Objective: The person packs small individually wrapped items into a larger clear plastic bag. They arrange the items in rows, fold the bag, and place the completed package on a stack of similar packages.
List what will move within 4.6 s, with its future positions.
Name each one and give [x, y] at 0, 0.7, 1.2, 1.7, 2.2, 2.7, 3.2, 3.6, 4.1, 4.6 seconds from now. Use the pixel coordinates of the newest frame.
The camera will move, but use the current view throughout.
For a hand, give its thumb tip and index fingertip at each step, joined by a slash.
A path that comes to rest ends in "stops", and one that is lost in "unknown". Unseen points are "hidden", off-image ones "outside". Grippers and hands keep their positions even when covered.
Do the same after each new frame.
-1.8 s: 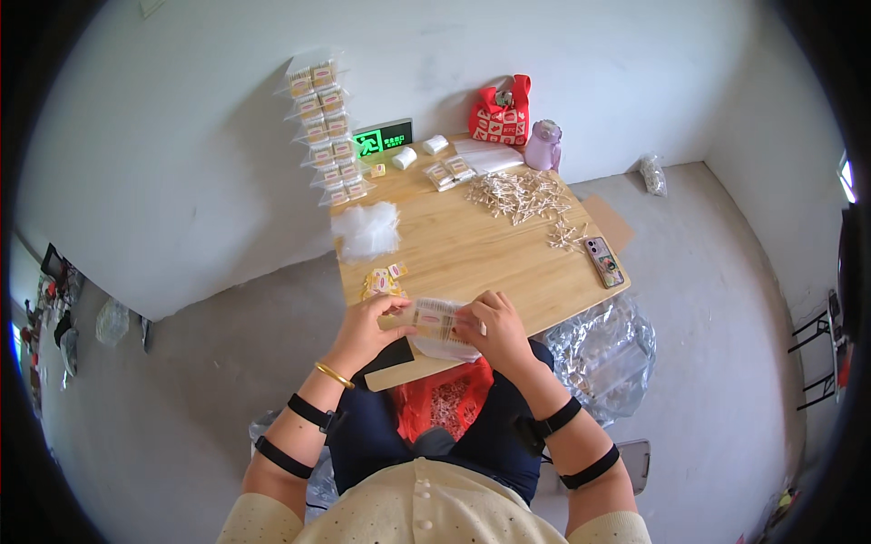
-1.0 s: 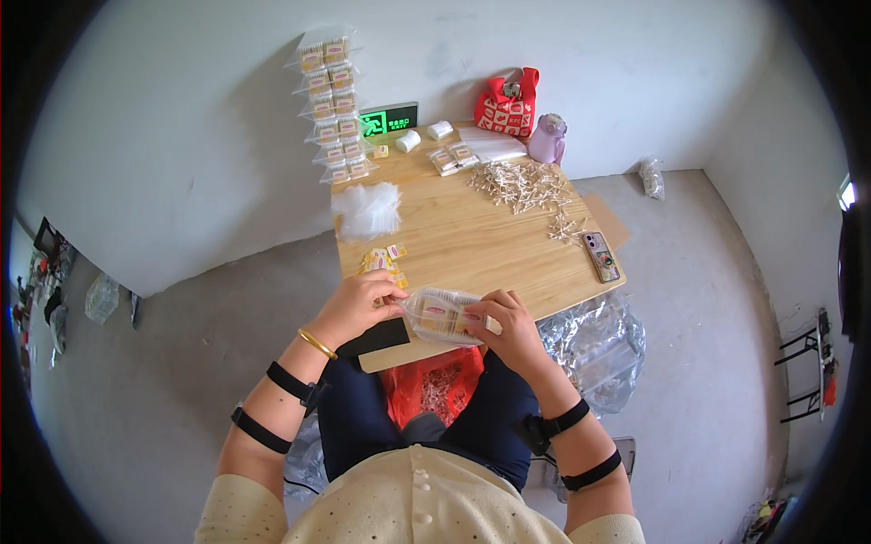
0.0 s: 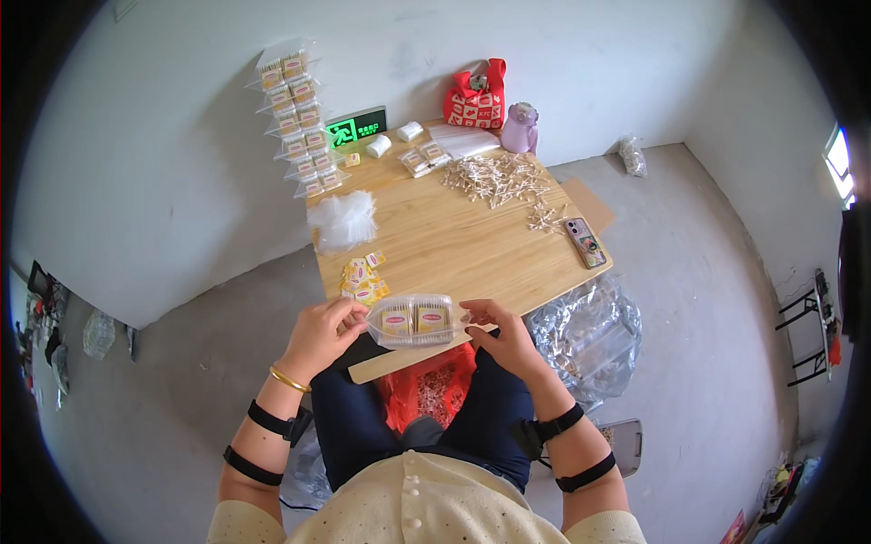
left hand: [363, 325]/[361, 318] [366, 325]/[365, 318] [369, 323]/[367, 318] [366, 324]/[364, 318] [363, 319]/[358, 319] [353, 308]/[343, 310] [375, 324]/[366, 308] [413, 332]/[408, 316] [412, 342]/[408, 324] [385, 346]/[379, 333]
right hand: [473, 330]/[466, 305] [465, 334]/[453, 307] [466, 340]/[454, 312] [463, 330]/[457, 316] [475, 307]/[472, 305] [472, 291]/[472, 291] [467, 309]/[466, 306] [469, 308]/[467, 305] [455, 317]/[455, 302] [432, 325]/[430, 315]

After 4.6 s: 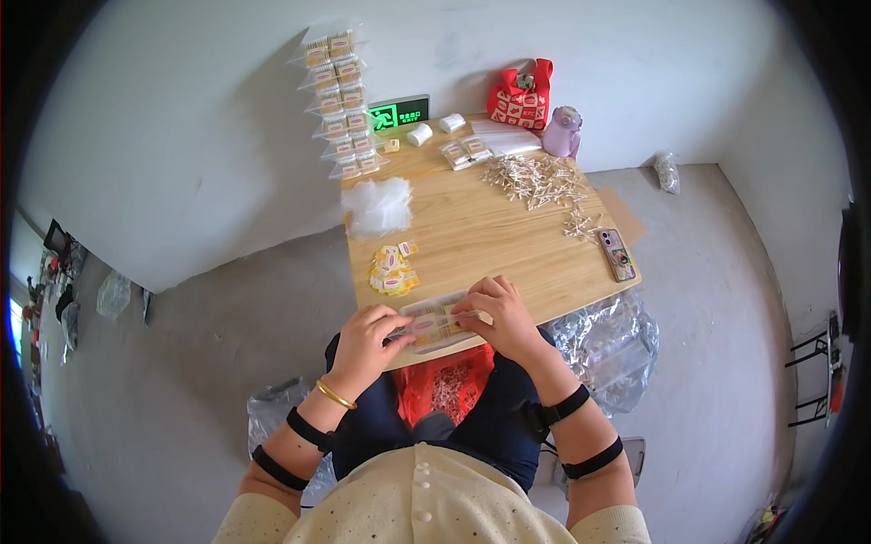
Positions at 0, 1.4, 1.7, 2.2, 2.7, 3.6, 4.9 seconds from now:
left hand: [413, 339]/[409, 325] [400, 330]/[395, 327] [403, 330]/[395, 327] [423, 334]/[417, 329] [421, 334]/[417, 330] [417, 331]/[414, 327] [426, 328]/[421, 324]
right hand: [463, 322]/[462, 312] [436, 334]/[438, 325] [436, 332]/[438, 326] [441, 331]/[445, 325] [445, 334]/[446, 327] [446, 330]/[448, 324] [458, 327]/[466, 321]

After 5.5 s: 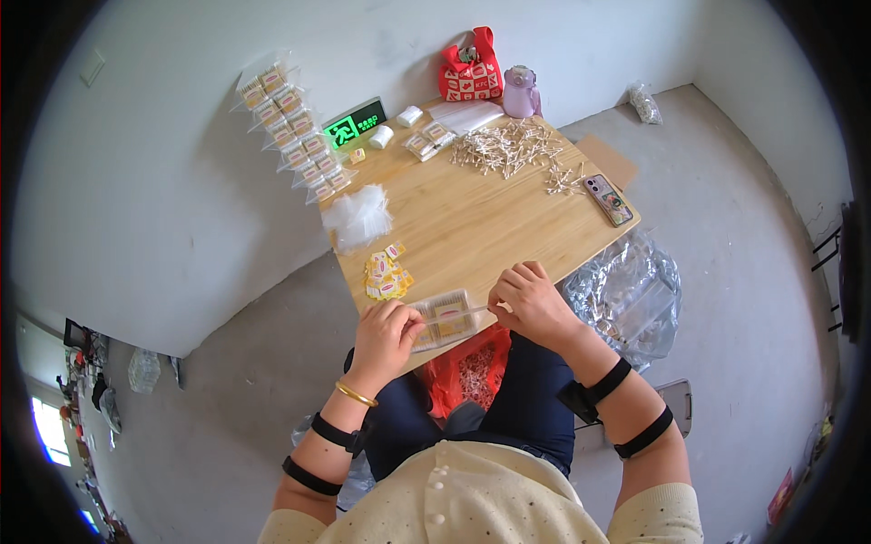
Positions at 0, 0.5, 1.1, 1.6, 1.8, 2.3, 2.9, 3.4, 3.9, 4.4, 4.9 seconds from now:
clear plastic bag of cotton swab packets: [442, 320] [441, 318] [443, 319] [447, 316] [443, 319] [461, 316] [459, 280] [466, 278] [469, 281] [464, 294] [469, 300]
left hand: [421, 326]/[415, 324] [429, 322]/[421, 322] [411, 329]/[397, 334] [408, 324]/[404, 333] [409, 327]/[409, 332] [398, 293]/[407, 302] [421, 278]/[419, 274] [446, 318]/[426, 273] [424, 305]/[424, 310] [427, 301]/[430, 314] [427, 308]/[429, 315]
right hand: [496, 309]/[499, 301] [456, 318]/[456, 307] [485, 302]/[490, 297] [489, 293]/[485, 300] [490, 293]/[490, 303] [507, 259]/[506, 267] [496, 244]/[486, 241] [473, 330]/[467, 324] [519, 235]/[507, 240] [510, 258]/[499, 265] [518, 265]/[507, 274]

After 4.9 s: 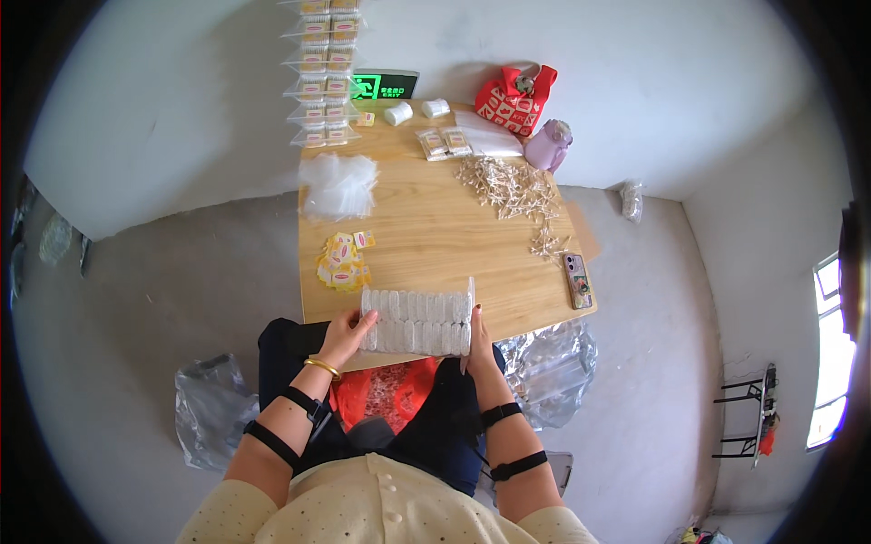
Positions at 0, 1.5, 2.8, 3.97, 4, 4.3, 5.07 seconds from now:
clear plastic bag of cotton swab packets: [416, 321] [417, 323] [407, 326] [395, 325] stops
left hand: [374, 314]/[370, 318] [428, 347]/[409, 295] [397, 338]/[392, 290] [441, 346]/[439, 300] [441, 347]/[440, 300] [445, 362]/[444, 309] [406, 325]/[395, 279]
right hand: [478, 308]/[461, 310] [428, 327]/[455, 298] [452, 320]/[462, 303] [447, 323]/[451, 330] stops

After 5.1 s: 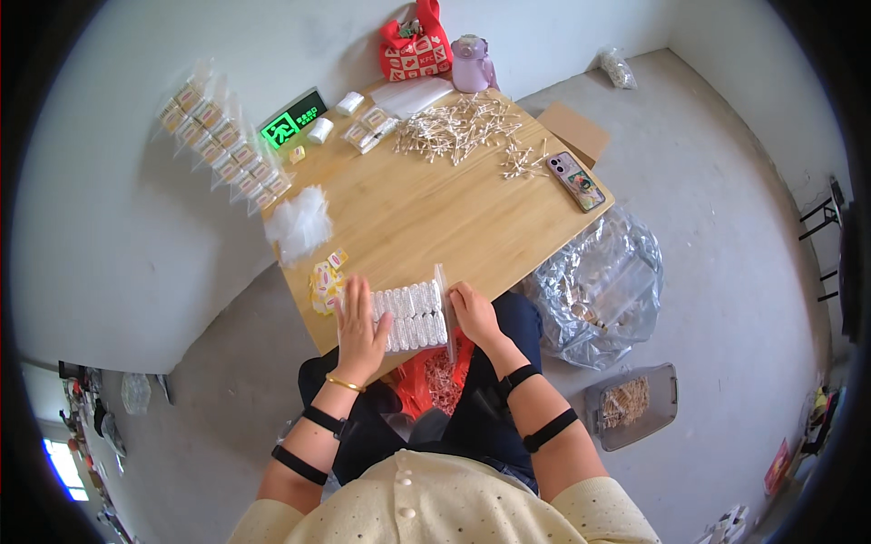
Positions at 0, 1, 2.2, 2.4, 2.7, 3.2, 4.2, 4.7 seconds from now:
left hand: [397, 319]/[368, 281] [341, 337]/[333, 322] [362, 316]/[348, 302] [366, 317]/[347, 304] [376, 315]/[350, 308] [358, 313]/[359, 321] [427, 332]/[392, 286] [438, 339]/[400, 282]
right hand: [453, 293]/[454, 296] [459, 288]/[460, 276] [433, 268]/[436, 258] [434, 268]/[436, 263] [432, 269]/[435, 264] [445, 260]/[446, 265] [406, 300]/[399, 270] [421, 296]/[421, 260]

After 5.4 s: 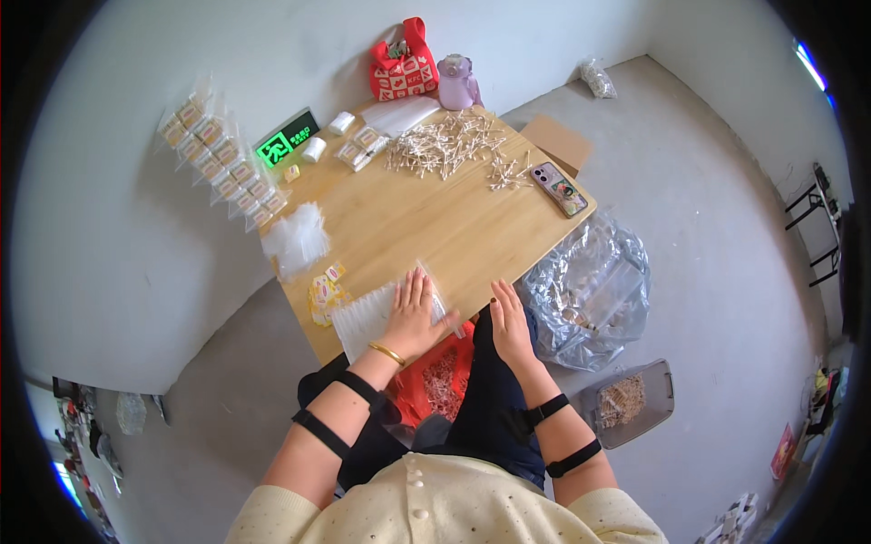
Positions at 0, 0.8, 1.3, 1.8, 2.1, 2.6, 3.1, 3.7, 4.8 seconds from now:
clear plastic bag of cotton swab packets: [388, 317] [380, 325] [392, 317] [378, 310] [400, 345] [402, 342] [404, 341] [403, 341] [389, 328]
left hand: [450, 310]/[423, 272] [364, 303]/[353, 280] [353, 320]/[345, 313] [319, 346]/[339, 333] [342, 382]/[362, 377] [360, 373]/[355, 371] [364, 376]/[362, 372] [333, 360]/[353, 359] [349, 350]/[350, 345]
right hand: [494, 303]/[496, 284] [386, 302]/[386, 273] [421, 284]/[434, 267] [458, 273]/[437, 282] [476, 315]/[460, 329] [465, 326]/[460, 329] [462, 324]/[451, 330] [462, 307]/[452, 318] [442, 305]/[438, 310]

